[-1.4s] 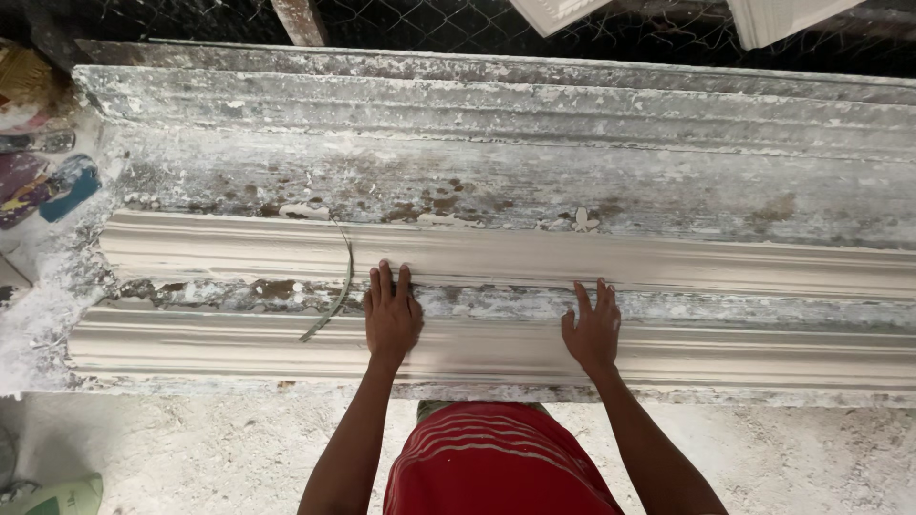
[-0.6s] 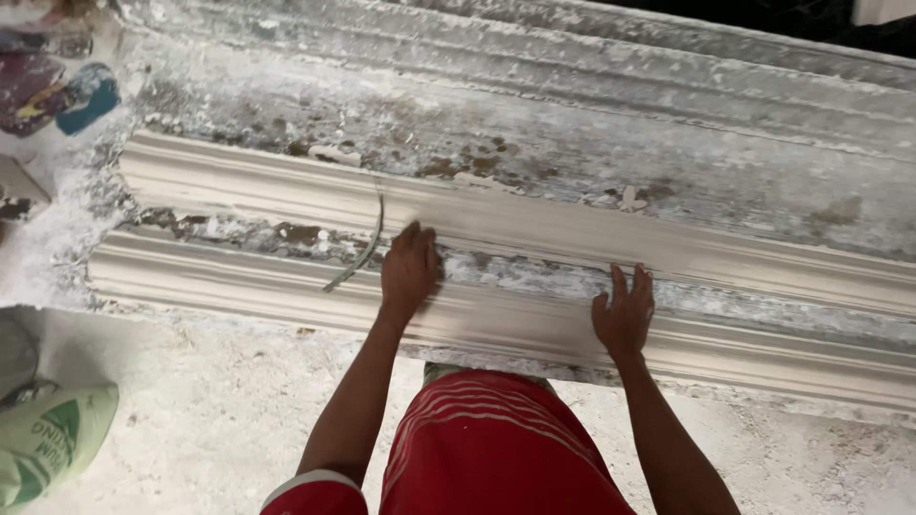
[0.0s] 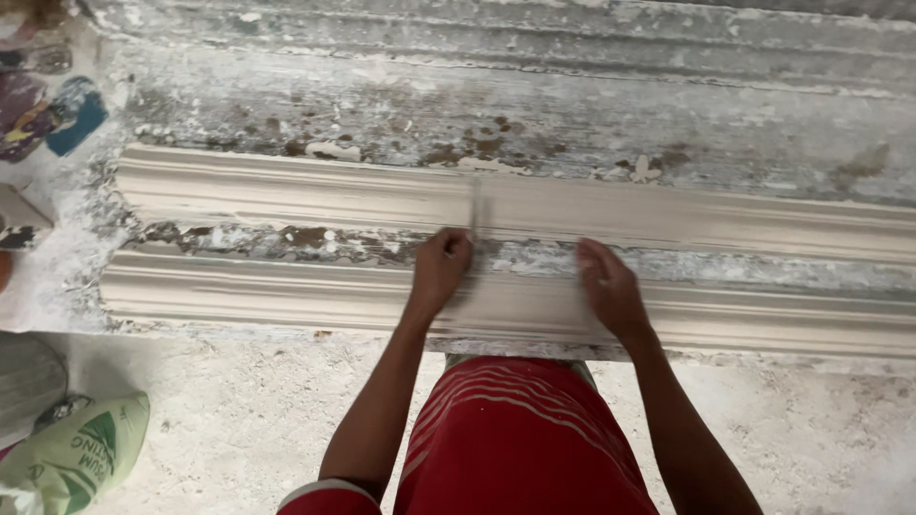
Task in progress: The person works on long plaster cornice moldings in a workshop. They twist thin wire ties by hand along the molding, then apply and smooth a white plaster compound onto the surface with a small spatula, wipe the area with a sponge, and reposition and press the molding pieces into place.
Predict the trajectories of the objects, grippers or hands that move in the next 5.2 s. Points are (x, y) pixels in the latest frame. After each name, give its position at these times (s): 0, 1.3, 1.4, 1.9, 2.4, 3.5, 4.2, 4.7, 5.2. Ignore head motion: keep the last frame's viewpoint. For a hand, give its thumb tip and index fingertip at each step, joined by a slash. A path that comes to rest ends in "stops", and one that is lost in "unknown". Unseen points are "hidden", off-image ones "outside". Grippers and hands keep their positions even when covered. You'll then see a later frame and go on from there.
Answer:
pale green tie strip: (474, 222) (621, 254) (622, 251) (624, 252) (627, 250) (905, 309) (630, 264) (777, 308) (621, 252)
pale green tie strip: hidden hidden hidden hidden hidden (500, 220) (525, 195) stops
very thin green strand: hidden hidden hidden hidden hidden hidden hidden (515, 206) (554, 181)
left hand: (468, 238)/(467, 239) (621, 259)/(609, 250) (621, 257)/(608, 238) (626, 268)/(611, 250) (630, 267)/(611, 251) (480, 199)/(480, 207) (628, 239)/(623, 227) (461, 194)/(457, 191) (622, 236)/(623, 225)
right hand: (586, 261)/(585, 242) (624, 248)/(618, 245) (626, 250)/(619, 247) (623, 254)/(623, 257) (625, 262)/(626, 253) outside (629, 239)/(625, 240) outside/(913, 252) (625, 236)/(620, 235)

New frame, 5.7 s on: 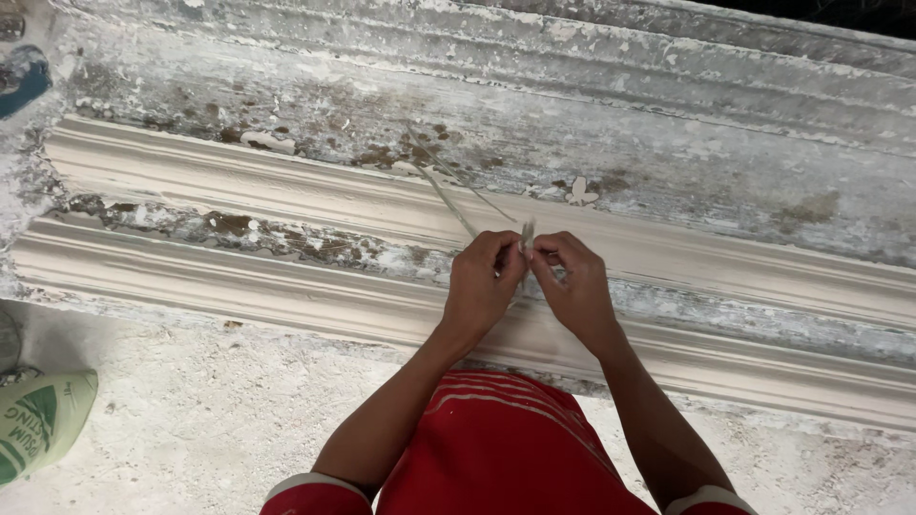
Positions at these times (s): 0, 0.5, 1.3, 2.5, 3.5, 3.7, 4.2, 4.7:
pale green tie strip: (525, 255) (582, 247) (538, 258) (488, 265) (445, 248) (429, 247) (425, 282) (388, 279)
pale green tie strip: hidden (429, 251) (418, 228) stops
left hand: (518, 249)/(515, 240) (410, 197)/(392, 180) (501, 269)/(515, 279) (461, 276)/(470, 244) (424, 270)/(426, 270) (413, 276)/(412, 265) (401, 314)/(401, 316) (388, 266)/(397, 273)
right hand: (530, 257)/(529, 251) (799, 266)/(777, 268) (545, 244)/(528, 259) (491, 264)/(485, 263) (441, 255)/(432, 247) (436, 249)/(436, 246) (439, 314)/(430, 305) (408, 270)/(410, 269)

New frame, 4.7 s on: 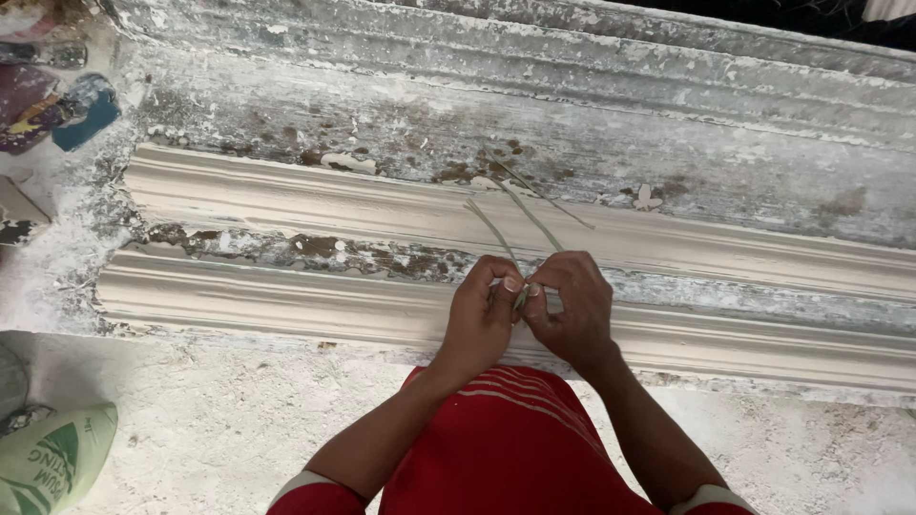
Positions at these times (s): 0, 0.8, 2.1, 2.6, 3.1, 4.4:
pale green tie strip: (521, 293) (524, 275) (532, 269) (537, 266) (535, 277) (532, 276)
left hand: (518, 281)/(522, 287) (515, 284)/(524, 272) (525, 275)/(525, 276) (523, 279)/(521, 265) (523, 286)/(510, 311) (503, 293)/(522, 290)
right hand: (532, 284)/(536, 283) (534, 275)/(532, 269) (538, 267)/(535, 264) (562, 250)/(557, 246) (553, 274)/(549, 297) (569, 253)/(571, 266)

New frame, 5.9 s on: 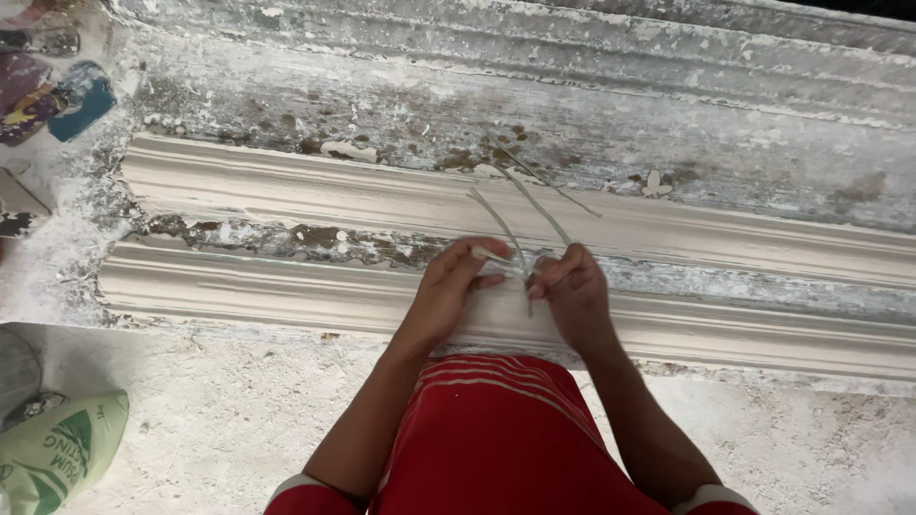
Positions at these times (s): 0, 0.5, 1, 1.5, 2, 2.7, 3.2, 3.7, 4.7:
pale green tie strip: (504, 263) (499, 277) (532, 290) (514, 260) (495, 272) (473, 266) (461, 262) (416, 207) (416, 207)
pale green tie strip: (514, 243) (514, 243) (514, 243) (514, 243) (514, 243) (514, 243) (514, 243) (495, 247) (748, 364)
left hand: (483, 254)/(497, 247) (488, 249)/(494, 239) (526, 312)/(524, 311) (486, 263)/(499, 264) (482, 247)/(481, 236) (466, 238)/(460, 240) (456, 253)/(462, 255) (432, 248)/(443, 252) (512, 273)/(521, 287)
right hand: (545, 265)/(552, 277) (512, 304)/(528, 303) (559, 261)/(559, 268) (553, 251)/(557, 261) (509, 291)/(522, 295) (501, 290)/(512, 291) (532, 249)/(527, 251) (511, 282)/(521, 275) (561, 276)/(547, 281)

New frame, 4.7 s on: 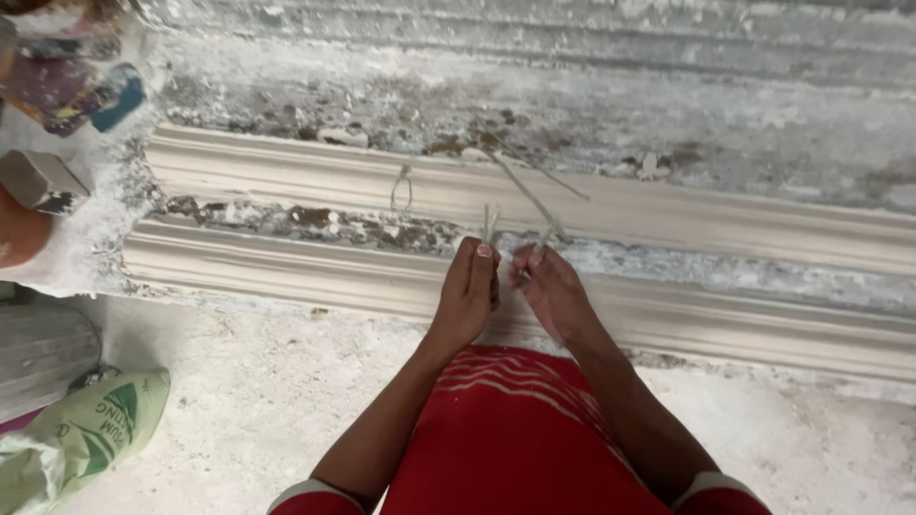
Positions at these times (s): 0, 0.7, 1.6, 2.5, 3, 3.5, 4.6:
pale green tie strip: (491, 236) (568, 231) (558, 256) (598, 225) (576, 253) hidden (573, 254)
left hand: (483, 249)/(495, 265) (555, 244)/(563, 261) (519, 245)/(526, 236) (558, 269)/(555, 260) (564, 312)/(565, 308) (551, 305)/(559, 300) (549, 270)/(562, 259)
right hand: (540, 256)/(527, 262) (569, 229)/(540, 228) (589, 246)/(571, 235) (569, 246)/(554, 244) (567, 293)/(560, 297) (565, 294)/(553, 293) (563, 267)/(578, 265)

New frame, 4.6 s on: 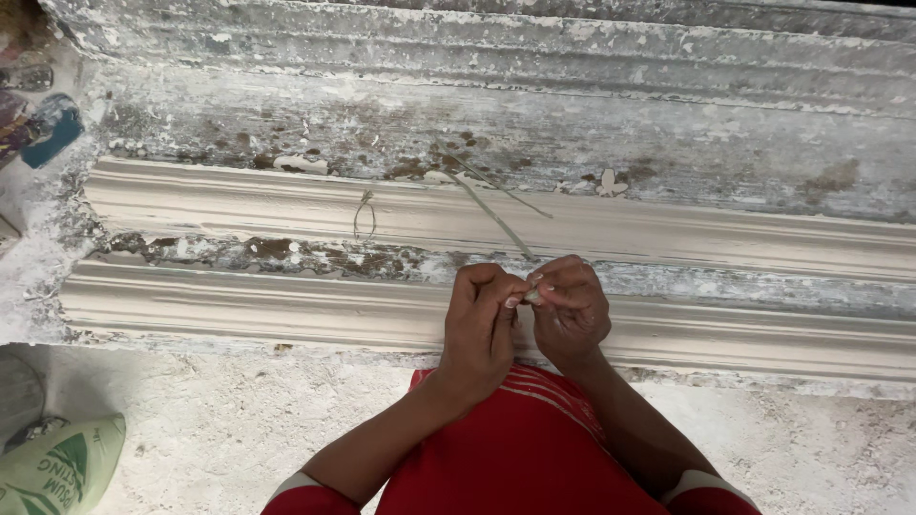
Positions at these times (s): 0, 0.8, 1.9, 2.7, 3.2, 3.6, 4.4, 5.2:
pale green tie strip: (531, 293) (521, 294) (522, 279) (531, 285) (525, 269) (536, 268) (579, 292) (542, 279)
left hand: (515, 296)/(528, 284) (513, 305)/(518, 303) (520, 293)/(520, 286) (515, 292)/(522, 274) (518, 289)/(518, 274) (507, 282)/(507, 266) (515, 295)/(527, 251) (510, 297)/(509, 292)
right hand: (529, 292)/(543, 290) (521, 273)/(516, 265) (529, 282)/(528, 278) (528, 297)/(541, 261) (533, 280)/(545, 246) (547, 266)/(552, 228) (559, 248)/(547, 251) (565, 265)/(560, 247)

